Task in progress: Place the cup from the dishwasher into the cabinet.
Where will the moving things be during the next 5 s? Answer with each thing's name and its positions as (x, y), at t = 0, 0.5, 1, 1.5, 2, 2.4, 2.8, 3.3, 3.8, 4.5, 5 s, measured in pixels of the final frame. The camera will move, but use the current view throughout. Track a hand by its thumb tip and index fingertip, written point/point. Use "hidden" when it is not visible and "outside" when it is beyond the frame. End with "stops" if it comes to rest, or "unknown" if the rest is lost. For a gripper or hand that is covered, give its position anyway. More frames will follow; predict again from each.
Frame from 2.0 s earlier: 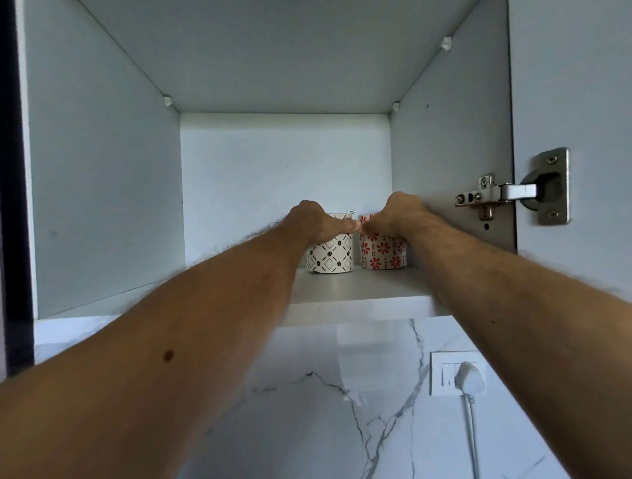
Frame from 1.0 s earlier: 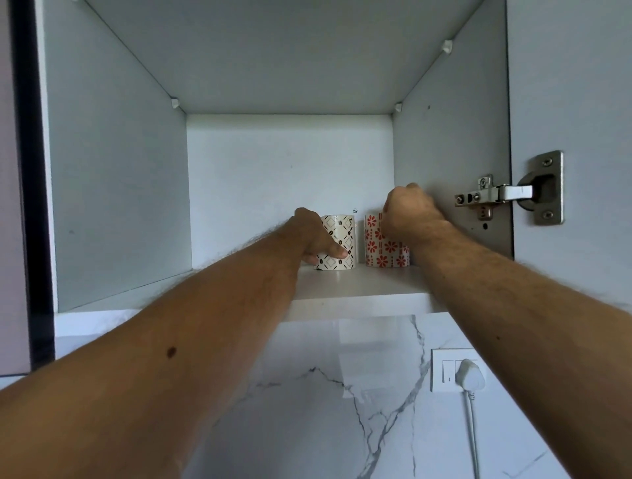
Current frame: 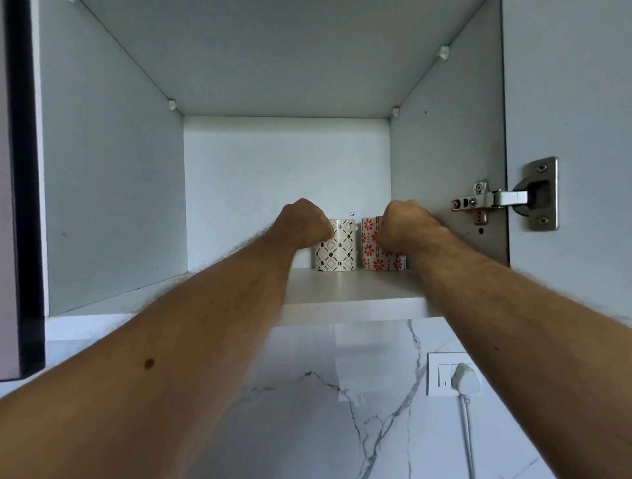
left hand: (329, 237)/(325, 237) (326, 227)/(327, 227) (322, 241)/(328, 245) (301, 215)/(312, 209) (281, 275)/(267, 174) unknown
right hand: (386, 230)/(388, 227) (390, 233)/(391, 228) (384, 247)/(382, 242) (391, 254)/(401, 245) (495, 341)/(462, 312) unknown

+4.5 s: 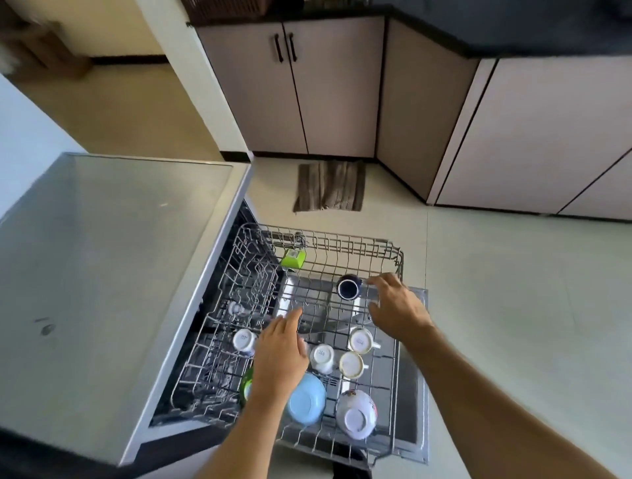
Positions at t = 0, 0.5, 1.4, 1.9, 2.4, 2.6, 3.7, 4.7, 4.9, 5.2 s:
navy blue cup: (349, 287) (349, 287) (346, 288) (357, 320) (214, 425) outside hidden hidden hidden hidden
left hand: (299, 339)/(296, 307) (300, 334)/(300, 308) (312, 324)/(312, 300) (315, 356)/(282, 319) outside/(27, 475) outside unknown
right hand: (376, 303)/(368, 281) (355, 304)/(347, 268) (342, 303)/(343, 274) (344, 346)/(352, 299) outside/(214, 377) outside unknown

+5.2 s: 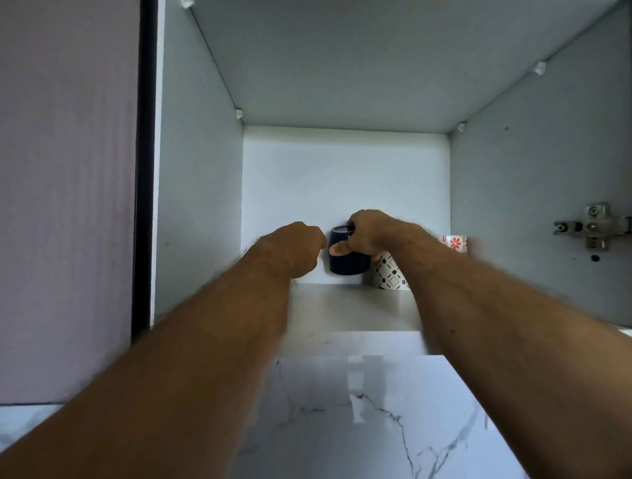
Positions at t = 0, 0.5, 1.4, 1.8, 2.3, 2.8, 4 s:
navy blue cup: (349, 251) (348, 261) (349, 268) (351, 268) stops
left hand: (303, 250)/(320, 242) (307, 265)/(326, 256) (311, 274)/(333, 261) (312, 273)/(338, 259) (302, 232)/(324, 208) (307, 214)/(334, 186) (449, 283)/(368, 161)
right hand: (329, 252)/(351, 237) (333, 261)/(352, 251) (353, 268)/(343, 247) (353, 258)/(339, 242) (371, 228)/(358, 216) (416, 237)/(401, 218) (617, 201)/outside

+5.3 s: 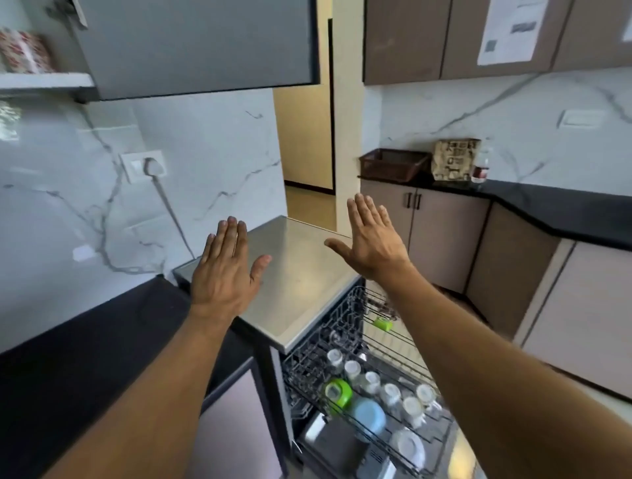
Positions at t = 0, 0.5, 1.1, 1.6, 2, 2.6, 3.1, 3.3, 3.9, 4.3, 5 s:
white cup with floral border: (413, 410) (413, 410) (413, 410) (413, 410) (413, 410) (417, 409) (421, 381) (417, 364) (363, 312) (235, 290) outside
white cup with blue motif: (427, 396) (427, 396) (427, 396) (427, 396) (427, 396) (431, 380) (458, 360) (468, 343) (419, 291) (303, 266) (24, 113)
left hand: (266, 254)/(237, 224) (381, 311)/(349, 277) (414, 348)/(391, 321) (416, 379)/(400, 358) (409, 416)/(415, 391) (421, 423)/(417, 400) (432, 394)/(422, 369) (434, 377)/(416, 352) (392, 315)/(357, 300) (266, 282)/(233, 275) outside
right hand: (328, 237)/(354, 197) (434, 286)/(448, 255) (457, 344)/(463, 326) (446, 393)/(437, 368) (432, 405)/(424, 381) (424, 384)/(433, 376) (448, 365)/(463, 353) (454, 347)/(472, 340) (409, 303)/(422, 276) (293, 274)/(303, 253) outside/(38, 91)

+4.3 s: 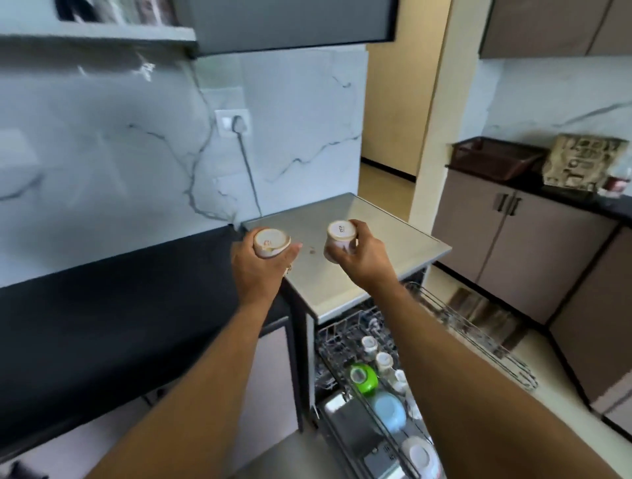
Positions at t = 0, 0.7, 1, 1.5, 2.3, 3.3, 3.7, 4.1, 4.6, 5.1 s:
white cup with floral border: (272, 247) (21, 55) outside outside (112, 10) (120, 15) (130, 16) (126, 12) stops
white cup with blue motif: (341, 240) (133, 58) outside outside (155, 19) (157, 17) (155, 15) (154, 15) (153, 13) (155, 10)
left hand: (300, 246)/(273, 233) (48, 39)/(16, 27) outside outside outside/(110, 5) (119, 24)/(97, 17) (108, 15)/(111, 17) (111, 5)/(123, 16) outside outside
right hand: (329, 245)/(345, 227) (111, 58)/(143, 39) outside outside (147, 9)/(154, 7) (164, 0)/outside (165, 1)/outside outside (150, 21)/(156, 19) (141, 24)/(151, 25)

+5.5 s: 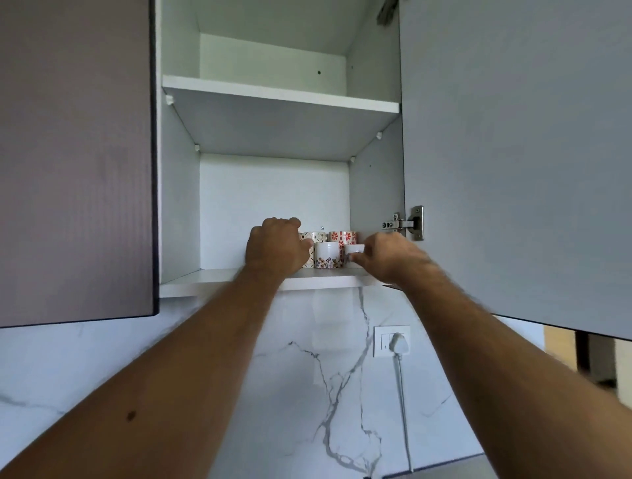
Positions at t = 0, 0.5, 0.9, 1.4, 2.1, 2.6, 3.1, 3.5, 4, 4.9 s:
left hand: (308, 236)/(296, 226) (282, 246)/(299, 222) (397, 361)/(397, 312) outside unknown
right hand: (352, 254)/(369, 258) (404, 266)/(434, 266) (562, 376)/(613, 386) outside unknown

